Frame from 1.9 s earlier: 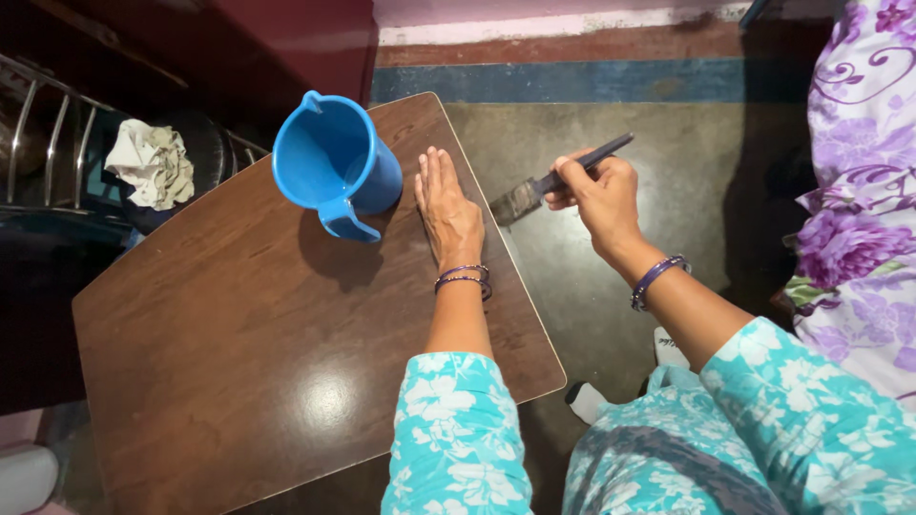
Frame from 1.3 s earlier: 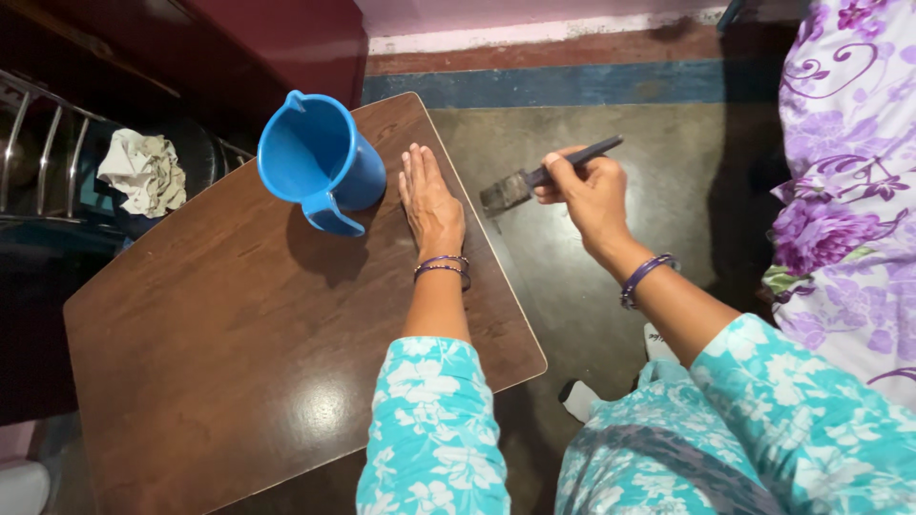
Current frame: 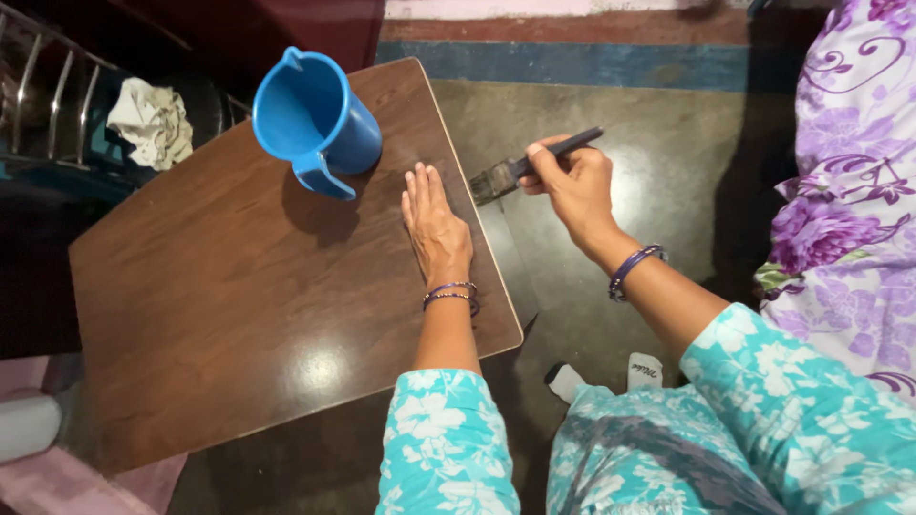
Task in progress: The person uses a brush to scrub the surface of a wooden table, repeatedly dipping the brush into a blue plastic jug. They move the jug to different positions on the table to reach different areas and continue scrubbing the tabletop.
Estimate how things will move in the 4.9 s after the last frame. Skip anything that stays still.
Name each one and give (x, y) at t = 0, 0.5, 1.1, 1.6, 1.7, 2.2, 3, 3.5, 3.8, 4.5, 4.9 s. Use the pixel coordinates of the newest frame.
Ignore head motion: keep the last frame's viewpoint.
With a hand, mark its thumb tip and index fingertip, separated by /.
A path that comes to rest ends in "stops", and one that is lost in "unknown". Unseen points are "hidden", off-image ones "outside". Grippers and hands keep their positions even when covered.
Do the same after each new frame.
black-handled paintbrush: (535, 162) (538, 186) (549, 204) (544, 201) (540, 207) (550, 221) (573, 249) (568, 273) (564, 283) (565, 277) (586, 233)
right hand: (535, 147)/(529, 152) (537, 170)/(532, 175) (549, 187)/(543, 195) (543, 186)/(538, 191) (537, 193)/(534, 201) (545, 208)/(543, 217) (573, 235)/(568, 237) (566, 258)/(562, 265) (558, 272)/(557, 278) (561, 263)/(560, 272) (585, 219)/(580, 221)

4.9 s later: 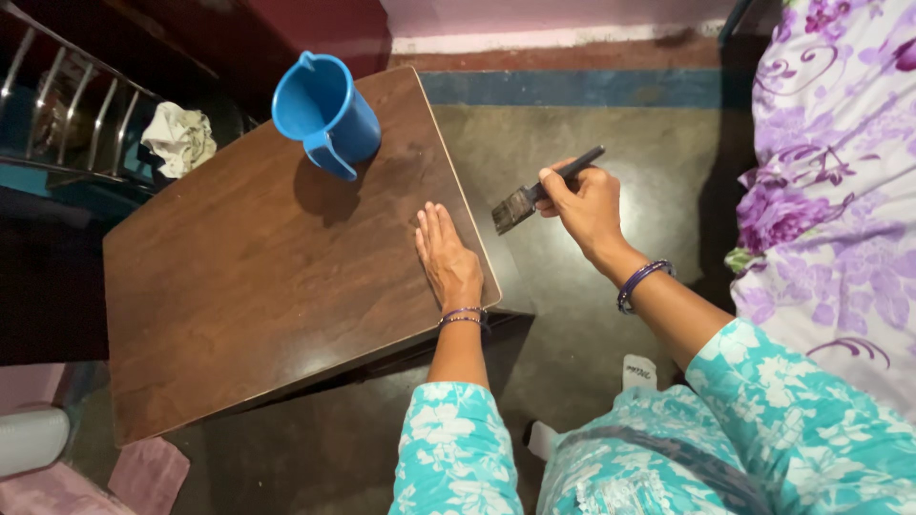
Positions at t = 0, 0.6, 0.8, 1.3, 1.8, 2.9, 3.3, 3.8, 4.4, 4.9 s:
black-handled paintbrush: (547, 186) (542, 150) (535, 137) (510, 93) (476, 91) (480, 89) (481, 88) (477, 94) (475, 82) (479, 92)
left hand: (451, 243)/(438, 206) (447, 232)/(438, 204) (447, 204)/(439, 174) (431, 138)/(422, 102) (429, 129)/(425, 97) stops
right hand: (544, 172)/(543, 177) (555, 132)/(544, 140) (549, 120)/(539, 129) (528, 78)/(516, 90) (495, 81)/(482, 90) (493, 75)/(483, 87) (496, 74)/(487, 86) (489, 83)/(482, 93) (486, 71)/(479, 77) (485, 80)/(480, 85)

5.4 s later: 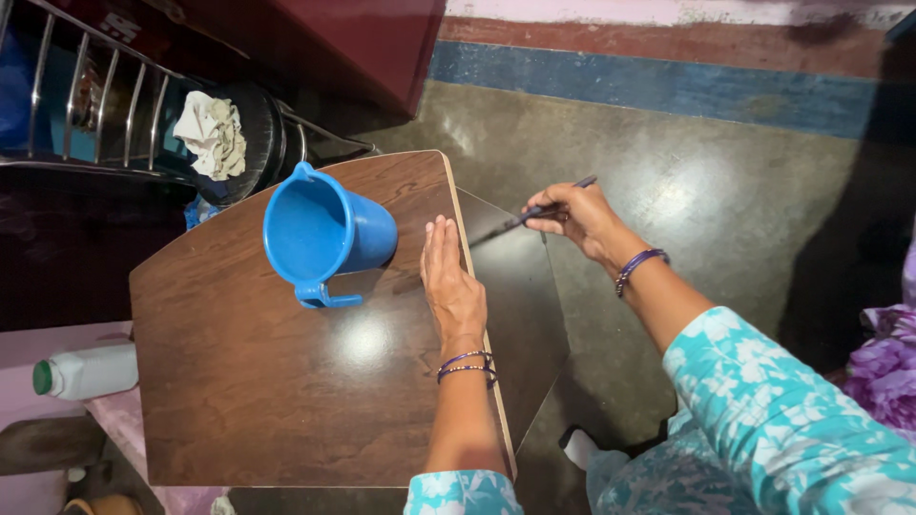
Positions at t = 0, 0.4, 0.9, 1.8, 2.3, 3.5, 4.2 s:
black-handled paintbrush: (532, 213) (525, 180) (527, 210) (528, 189) (548, 233) (503, 365) (567, 302)
left hand: (452, 263)/(449, 221) (451, 264)/(451, 221) (452, 263)/(450, 221) (454, 266)/(448, 224) (457, 262)/(449, 224) (449, 371)/(446, 337) (453, 369)/(448, 337)
right hand: (544, 195)/(535, 201) (538, 171)/(532, 169) (537, 194)/(530, 198) (540, 180)/(533, 177) (563, 222)/(561, 223) (503, 365)/(508, 351) (582, 295)/(580, 292)

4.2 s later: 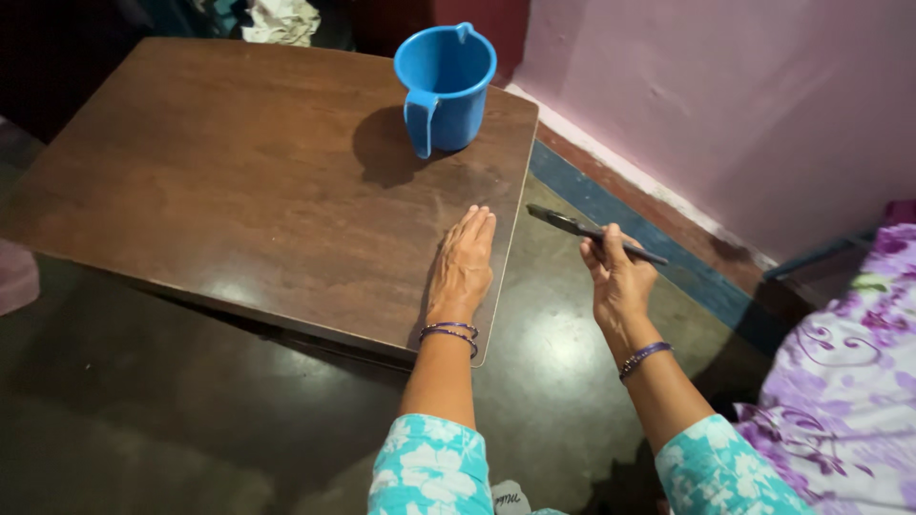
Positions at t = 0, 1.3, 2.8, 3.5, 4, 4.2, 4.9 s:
black-handled paintbrush: (595, 235) (580, 207) (574, 212) (575, 206) (581, 179) (576, 186) (579, 191)
left hand: (474, 246)/(490, 214) (501, 163)/(525, 138) (504, 151)/(526, 131) stops
right hand: (615, 229)/(608, 233) (595, 206)/(586, 201) (595, 206)/(582, 208) (592, 203)/(583, 200) (595, 178)/(586, 175) (586, 186)/(578, 182) (593, 193)/(585, 188)

